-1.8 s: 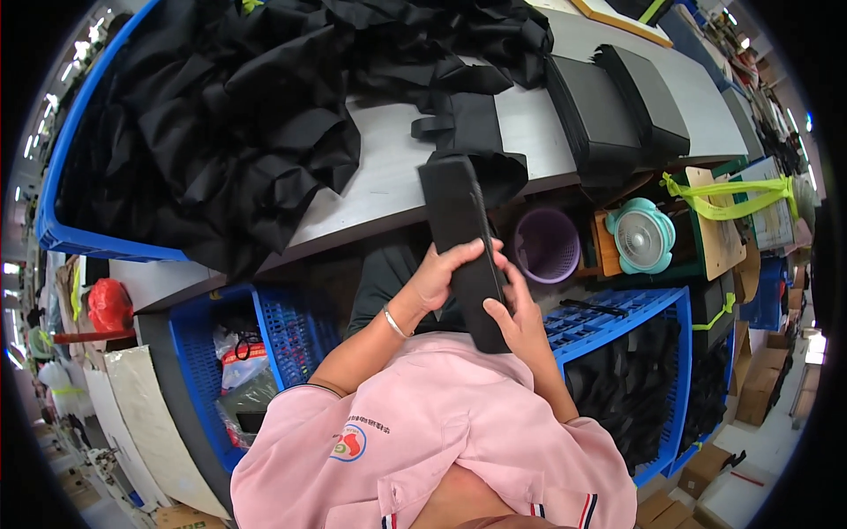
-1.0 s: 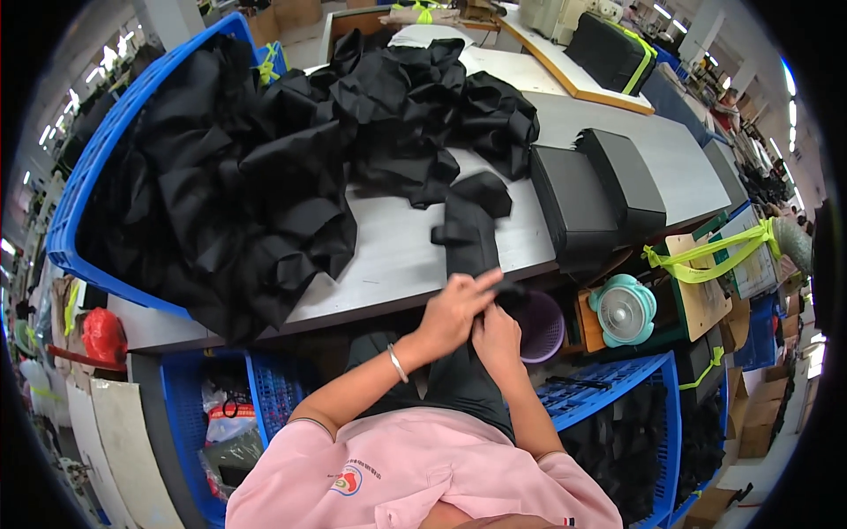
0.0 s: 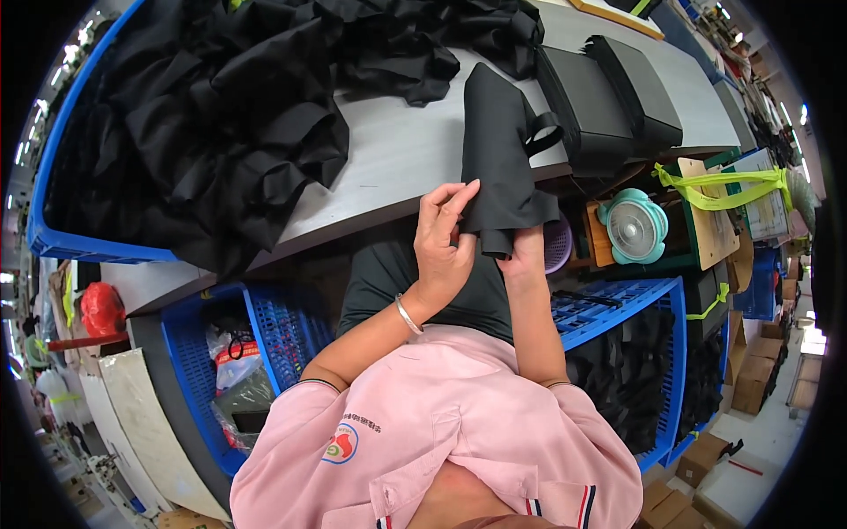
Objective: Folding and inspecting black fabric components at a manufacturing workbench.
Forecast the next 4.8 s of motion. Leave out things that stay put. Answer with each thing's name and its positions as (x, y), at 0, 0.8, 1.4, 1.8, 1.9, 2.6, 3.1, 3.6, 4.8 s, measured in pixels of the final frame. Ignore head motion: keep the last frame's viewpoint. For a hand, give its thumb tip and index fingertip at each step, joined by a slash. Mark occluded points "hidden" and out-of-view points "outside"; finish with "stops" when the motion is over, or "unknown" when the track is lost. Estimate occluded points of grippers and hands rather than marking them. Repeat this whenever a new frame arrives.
black fabric sleeve with loop: (503, 159) (504, 151) (485, 153) (480, 158) (470, 163) (432, 209) (447, 242) (469, 276) hidden
left hand: (463, 232)/(477, 184) (463, 245)/(459, 193) (445, 229)/(456, 224) (460, 241)/(464, 228) (450, 237)/(450, 219) (420, 222)/(418, 209) (399, 226)/(420, 225) (453, 241)/(474, 242) (455, 279)/(462, 276)
right hand: (520, 192)/(503, 178) (516, 185)/(497, 174) (458, 210)/(460, 193) (447, 227)/(447, 207) (445, 229)/(443, 212) (426, 286)/(429, 282) (490, 250)/(494, 260) (521, 272)/(522, 263) (479, 154)/(478, 138)

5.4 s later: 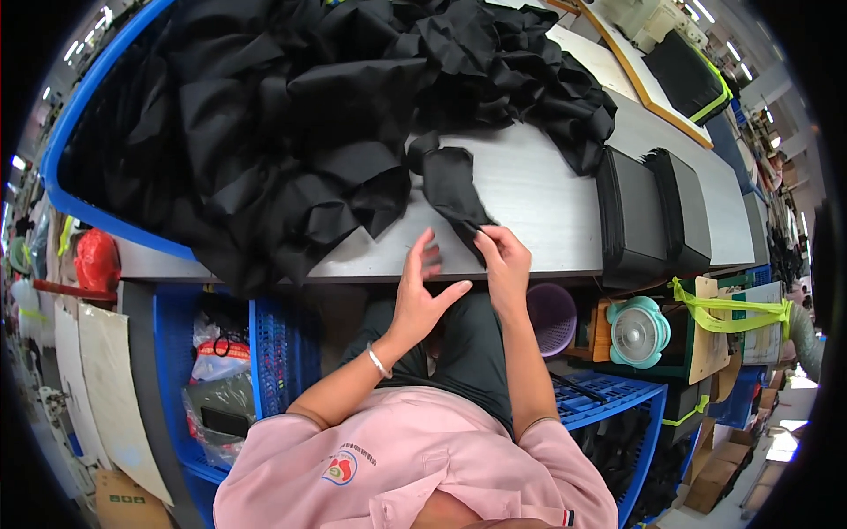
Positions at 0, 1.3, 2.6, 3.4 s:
black fabric sleeve with loop: (453, 192) (512, 342) (517, 295) (503, 349)
left hand: (467, 285)/(435, 237) (526, 422)/(532, 410) (485, 256)/(489, 270) (519, 306)/(518, 304)
right hand: (478, 239)/(477, 231) (512, 229)/(501, 214) (501, 258)/(501, 243) (512, 314)/(511, 301)

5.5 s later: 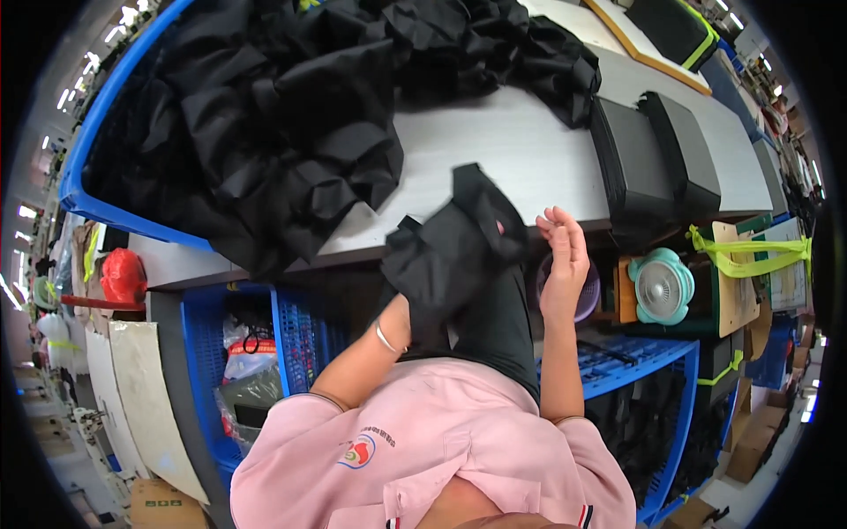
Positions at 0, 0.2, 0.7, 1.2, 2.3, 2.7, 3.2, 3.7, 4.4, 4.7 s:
black fabric sleeve with loop: (451, 249) (456, 252) (459, 263) (459, 272) (520, 176) (524, 170) (509, 150) (508, 153) stops
flat black stiffener panel: (635, 148) (635, 148) (635, 148) (635, 148) (635, 148) (635, 148) (635, 148) (635, 148) (612, 166) (520, 277)
left hand: (481, 263)/(490, 227) (484, 264)/(493, 234) (471, 276)/(479, 250) (442, 290)/(439, 273) (464, 175)/(493, 182) (501, 197)/(509, 192) (489, 220)/(480, 202) (465, 196)/(453, 169) (520, 257)/(532, 239) (497, 265)/(538, 269)
right hand: (550, 225)/(547, 209) (508, 251)/(538, 219) (514, 250)/(515, 240) (508, 262)/(505, 255) (543, 213)/(525, 201) (525, 217)/(521, 205) (544, 203)/(542, 200) (554, 203)/(567, 193) (599, 223)/(602, 229) (514, 330)/(512, 330)

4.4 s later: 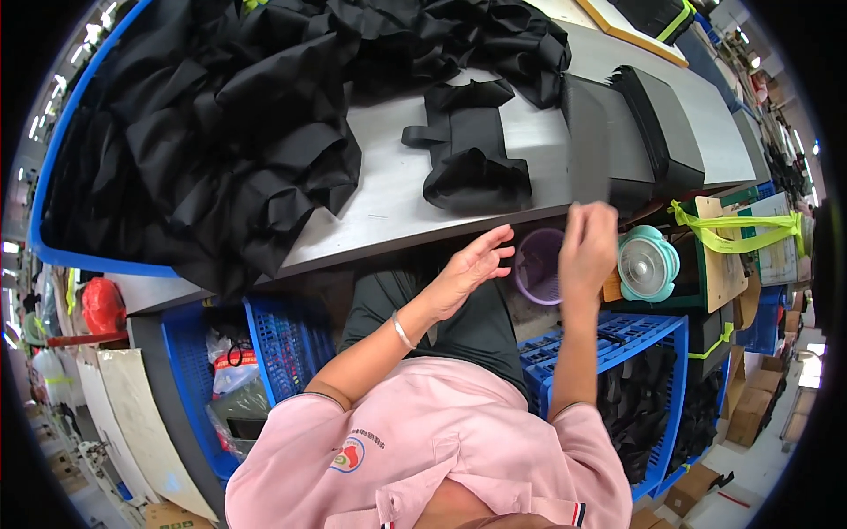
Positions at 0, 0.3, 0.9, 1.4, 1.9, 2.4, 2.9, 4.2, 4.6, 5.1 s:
black fabric sleeve with loop: (472, 145) (472, 145) (472, 145) (480, 141) (498, 197) (503, 206) (491, 211) (492, 184) (478, 190) (452, 247)
flat black stiffener panel: (590, 148) (492, 278) (494, 280) (492, 265) hidden hidden hidden hidden hidden hidden
left hand: (492, 252)/(506, 229) (466, 264)/(513, 261) (473, 249)/(467, 230) (446, 208)/(457, 188) (467, 288)/(482, 247) (469, 285)/(482, 236) (470, 295)/(482, 248) (472, 284)/(479, 281) (433, 254)/(438, 246) (431, 254)/(428, 238)
right hand: (578, 209)/(581, 215) (490, 330)/(489, 329) (507, 316)/(508, 292) (504, 277)/(512, 247) (503, 232)/(500, 218) (522, 236)/(510, 220) (512, 235)/(496, 221) (448, 245)/(452, 224) (451, 256)/(452, 250) (450, 324)/(445, 318)

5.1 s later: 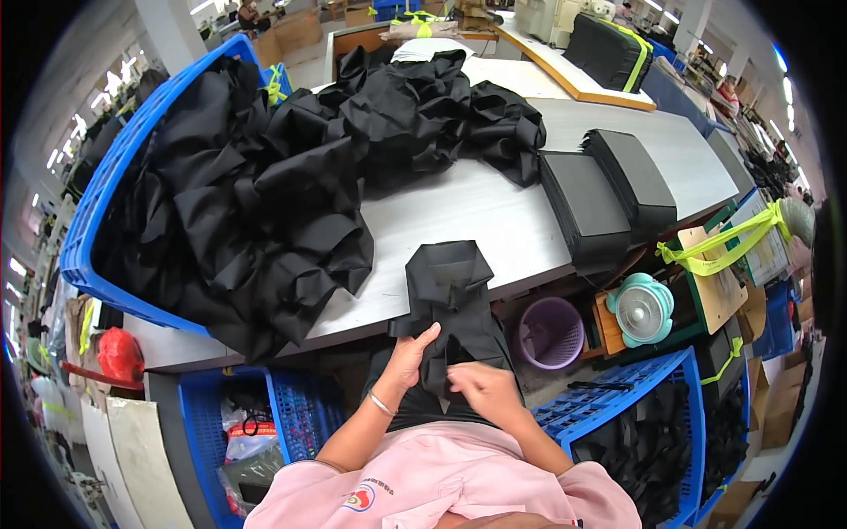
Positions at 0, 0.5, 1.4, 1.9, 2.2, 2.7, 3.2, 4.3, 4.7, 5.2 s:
black fabric sleeve with loop: (454, 315) (480, 361) (712, 434) hidden hidden hidden hidden hidden hidden hidden
black fabric sleeve with loop: hidden hidden hidden (513, 139) (513, 139) (474, 258) (506, 288) (456, 301) (474, 350) (486, 373)
left hand: (437, 326)/(434, 314) (451, 339)/(466, 337) (480, 379)/(484, 374) (482, 381)/(486, 377) (483, 380)/(488, 373) (449, 280)/(431, 268) (513, 358)/(536, 340) (469, 265)/(468, 261) (497, 330)/(497, 319) (477, 343)/(491, 343)
right hand: (458, 384)/(453, 380) (515, 354)/(504, 348) (711, 446)/(719, 456) (511, 255)/(519, 231) (504, 180)/(516, 170) (461, 346)/(463, 312) (487, 337)/(486, 328) (515, 359)/(531, 332) (505, 331)/(502, 325) (511, 323)/(511, 318)

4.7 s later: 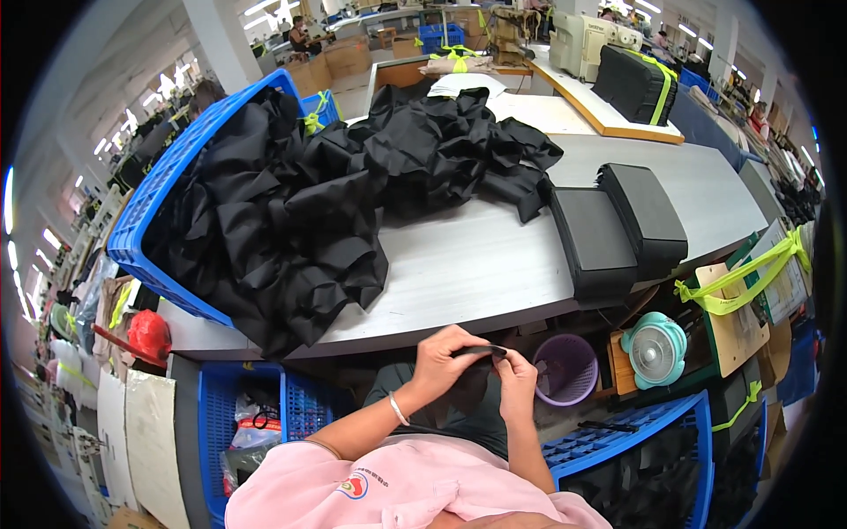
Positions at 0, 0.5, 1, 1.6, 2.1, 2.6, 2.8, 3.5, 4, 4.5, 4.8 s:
black fabric sleeve with loop: (474, 374) (483, 397) (475, 394) (437, 384) (423, 368) (446, 361) (437, 368) (442, 355) (465, 366) (437, 362) (437, 371)
left hand: (484, 352)/(484, 342) (467, 364)/(481, 366) (504, 325)/(513, 312) (442, 319)/(444, 311) (441, 330)/(437, 311) (446, 391)/(454, 351) (443, 385)/(452, 346) (438, 378)/(448, 347) (435, 378)/(447, 359) (432, 377)/(442, 354) (435, 388)/(445, 363)
right hand: (496, 356)/(495, 350) (500, 347)/(501, 343) (415, 406)/(408, 396) (456, 347)/(466, 329) (455, 359)/(473, 330) (487, 337)/(487, 334) (479, 346)/(480, 343) (480, 337)/(475, 335) (479, 347)/(488, 325) (479, 345)/(480, 319) (480, 355)/(474, 337)

